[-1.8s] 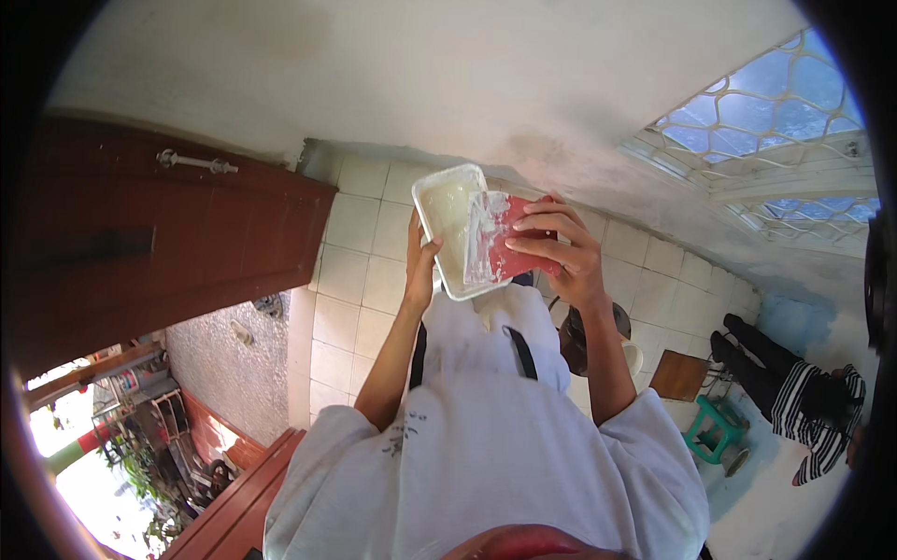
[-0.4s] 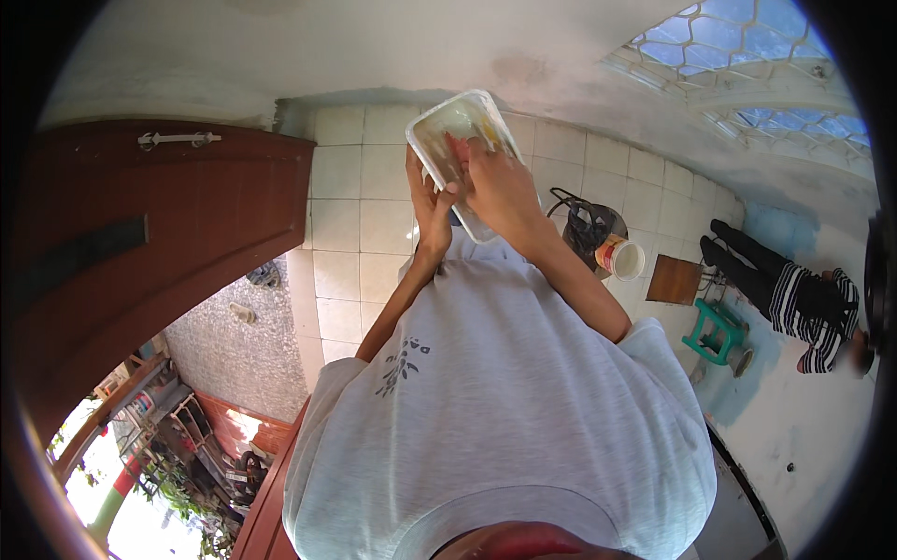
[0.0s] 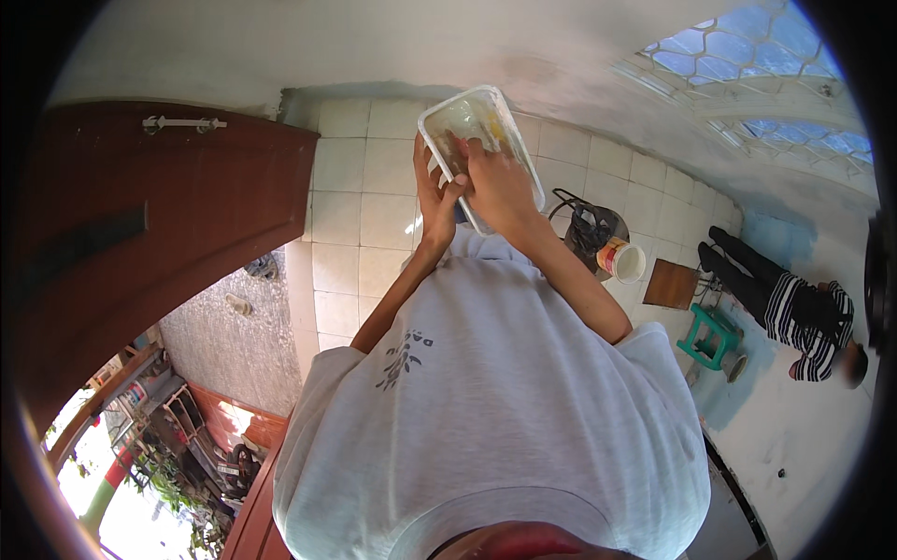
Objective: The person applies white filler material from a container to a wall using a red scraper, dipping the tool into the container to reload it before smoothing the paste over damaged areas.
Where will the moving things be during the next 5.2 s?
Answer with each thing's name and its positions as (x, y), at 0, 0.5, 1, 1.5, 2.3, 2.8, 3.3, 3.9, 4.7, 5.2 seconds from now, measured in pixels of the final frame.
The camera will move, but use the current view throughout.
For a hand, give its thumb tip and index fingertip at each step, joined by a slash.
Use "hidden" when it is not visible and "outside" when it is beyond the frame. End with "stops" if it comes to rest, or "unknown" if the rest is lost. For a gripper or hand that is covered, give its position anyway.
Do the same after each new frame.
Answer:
white plastic filler container: (479, 155) (462, 150) (493, 150) (501, 153) (504, 154) (513, 143) (459, 147) (420, 166) (448, 184) (444, 185)
red scraper: (462, 154) (484, 157) (543, 161) (552, 164) (530, 156) (574, 145) (596, 134) (532, 133) (545, 87) (534, 96)
left hand: (467, 176)/(420, 131) (449, 165)/(418, 131) (468, 155)/(459, 123) (480, 154)/(464, 124) (487, 156)/(460, 125) (487, 143)/(477, 119) (442, 157)/(446, 144) (397, 169)/(407, 165) (427, 183)/(433, 183) (428, 183)/(428, 185)
right hand: (464, 173)/(474, 151) (497, 166)/(505, 149) (568, 155)/(567, 141) (576, 155)/(581, 142) (539, 158)/(551, 147) (592, 140)/(575, 131) (613, 138)/(607, 131) (540, 134)/(536, 133) (555, 87)/(551, 85) (533, 97)/(533, 97)

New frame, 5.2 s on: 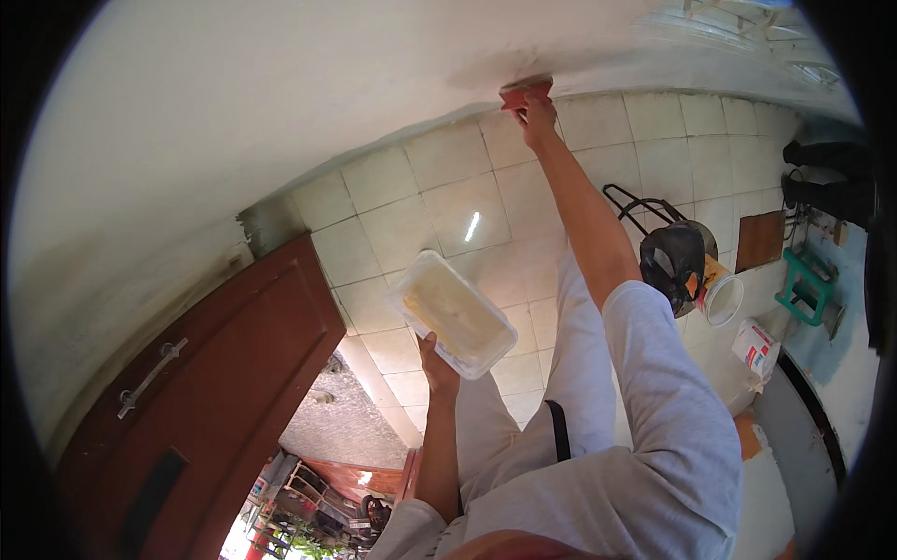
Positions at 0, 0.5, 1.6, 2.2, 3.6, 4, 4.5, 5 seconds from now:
white plastic filler container: (453, 314) (454, 312) (440, 315) (451, 310) (442, 317) (471, 315) (443, 311) (431, 331)
red scraper: (526, 94) (532, 126) (531, 63) (550, 115) (455, 102) (561, 80) (510, 140) (594, 339)
left hand: (427, 334)/(433, 313) (428, 332)/(439, 311) (417, 338)/(420, 314) (424, 330)/(430, 308) (416, 338)/(424, 313) (443, 333)/(452, 312) (419, 333)/(411, 302) (394, 376)/(355, 294)
right hand: (526, 97)/(525, 94) (536, 119)/(533, 120) (547, 56)/(534, 56) (549, 108)/(547, 110) (462, 118)/(462, 121) (557, 77)/(552, 75) (541, 165)/(533, 158) (681, 361)/(682, 265)

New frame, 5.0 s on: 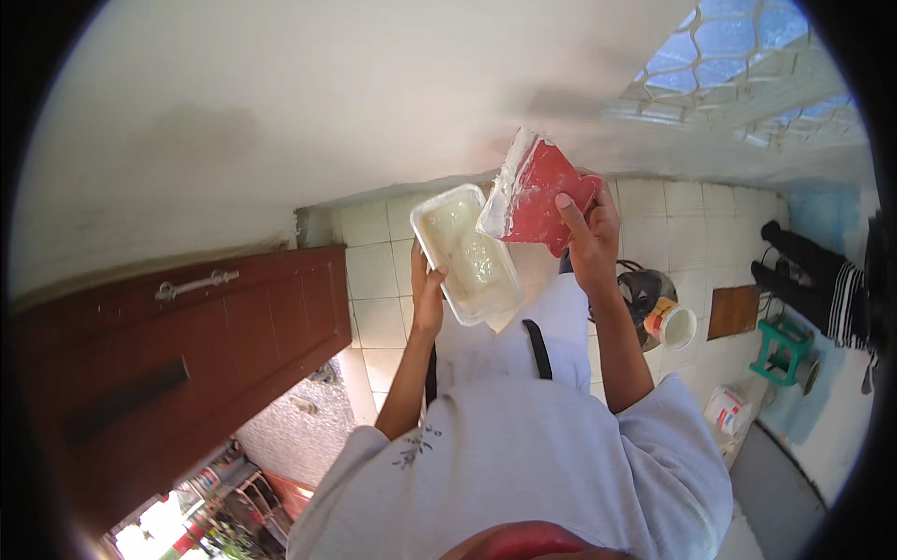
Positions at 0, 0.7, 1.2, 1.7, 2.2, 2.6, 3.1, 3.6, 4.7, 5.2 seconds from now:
white plastic filler container: (465, 253) (490, 263) (473, 269) (463, 270) (464, 265) (458, 264) (465, 282) (474, 297) (448, 288) (436, 293)
red scraper: (537, 193) (537, 199) (498, 206) (488, 196) (506, 215) (511, 229) (477, 226) (480, 198) (524, 290) (548, 230)
left hand: (442, 266)/(425, 231) (475, 279)/(413, 230) (494, 282)/(399, 247) (492, 286)/(394, 254) (468, 282)/(394, 249) (458, 283)/(387, 252) (453, 302)/(390, 251) (460, 320)/(399, 262) (419, 306)/(407, 267) (417, 306)/(410, 282)
right hand: (564, 196)/(565, 177) (562, 201)/(559, 190) (506, 205)/(500, 162) (500, 198)/(492, 150) (554, 192)/(542, 164) (561, 224)/(554, 188) (525, 199)/(520, 206) (527, 186)/(525, 201) (553, 275)/(544, 259) (573, 249)/(573, 220)

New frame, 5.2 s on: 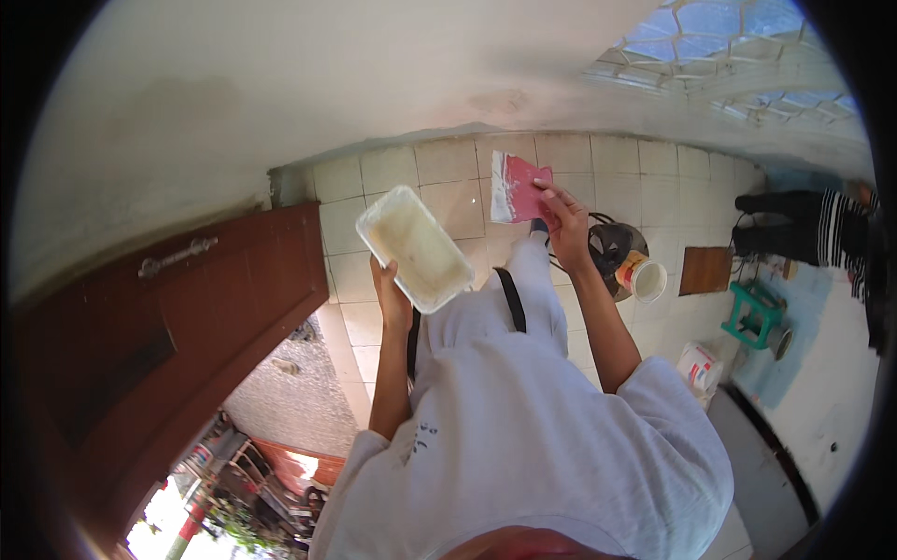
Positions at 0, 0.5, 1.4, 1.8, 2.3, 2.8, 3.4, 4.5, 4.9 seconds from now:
white plastic filler container: (415, 249) (454, 261) (438, 263) (420, 277) (431, 274) (437, 272) (428, 268) (438, 258) (444, 254)
red scraper: (520, 189) (534, 153) (531, 119) (490, 139) (467, 114) (522, 123) (498, 137) (509, 106) (542, 142)
left hand: (398, 262)/(390, 240) (430, 268)/(426, 255) (414, 272)/(418, 263) (400, 284)/(405, 276) (412, 279)/(415, 272) (417, 279)/(418, 271) (408, 274)/(409, 265) (418, 264)/(419, 255) (425, 260)/(426, 251)
right hand: (543, 206)/(544, 180) (527, 153)/(529, 151) (521, 121)/(522, 120) (488, 143)/(489, 141) (464, 121)/(460, 122) (518, 125)/(522, 121) (495, 138)/(495, 134) (521, 108)/(518, 107) (549, 140)/(544, 136)

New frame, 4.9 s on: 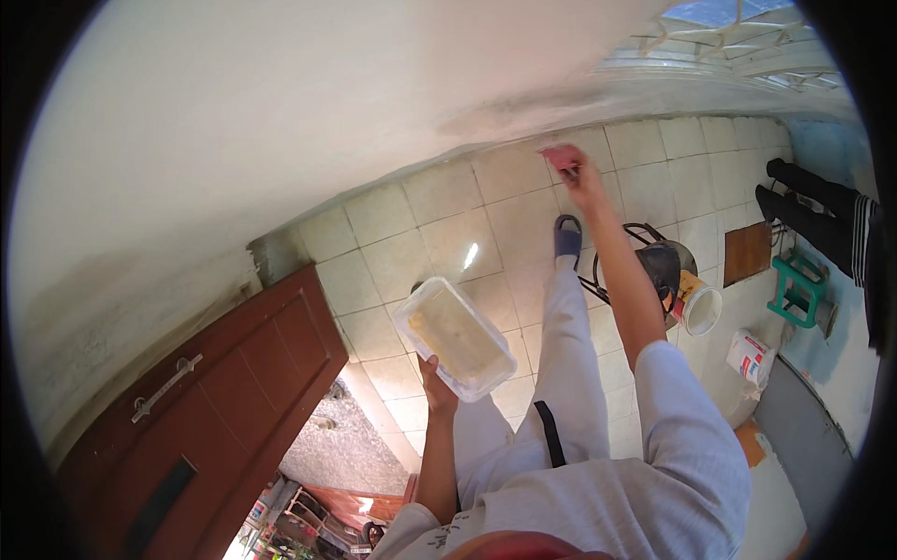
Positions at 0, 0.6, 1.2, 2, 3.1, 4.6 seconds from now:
white plastic filler container: (455, 339) (457, 344) (470, 319) (443, 330) (444, 489) (419, 472)
red scraper: (559, 157) (580, 108) (545, 195) (445, 344) (417, 486) (424, 529)
left hand: (431, 358)/(433, 334) (433, 363)/(433, 339) (459, 343)/(451, 322) (446, 365)/(406, 326) (447, 531)/(361, 457) (440, 512)/(353, 449)
right hand: (568, 152)/(560, 148) (593, 119)/(583, 115) (561, 200)/(557, 198) (466, 357)/(456, 338) (470, 493)/(437, 479) (461, 532)/(444, 526)

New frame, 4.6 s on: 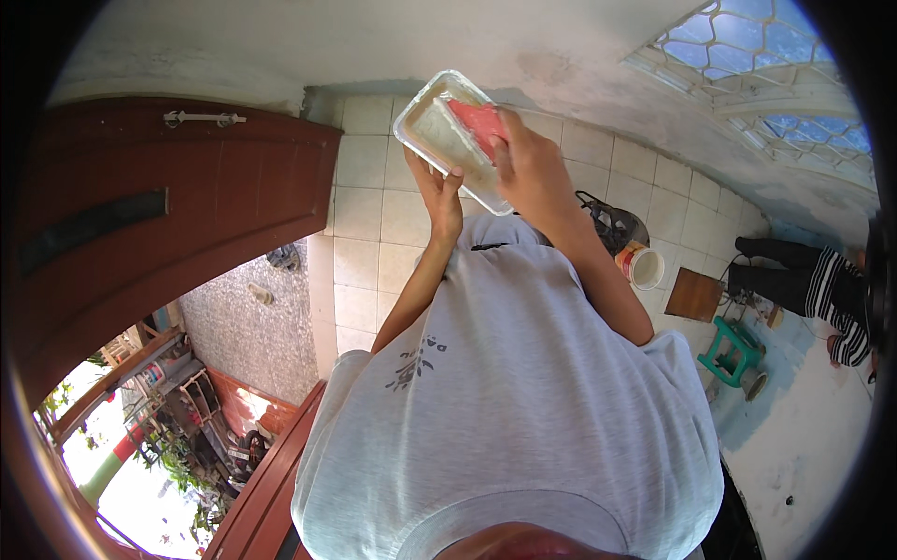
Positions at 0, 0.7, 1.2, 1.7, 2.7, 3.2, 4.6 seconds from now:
white plastic filler container: (460, 141) (486, 153) (468, 179) (475, 207) (478, 203) (475, 200) (475, 193)
red scraper: (475, 127) (580, 134) (550, 131) (524, 97) (538, 81) (520, 100) (565, 84)
left hand: (463, 167)/(410, 131) (466, 161)/(459, 138) (457, 187)/(442, 178) (468, 213)/(452, 211) (470, 208)/(455, 203) (465, 204)/(450, 198) (466, 197)/(450, 190)
right hand: (492, 146)/(497, 116) (597, 144)/(586, 133) (560, 134)/(558, 132) (530, 96)/(528, 95) (544, 86)/(538, 83) (527, 98)/(523, 96) (576, 93)/(571, 88)

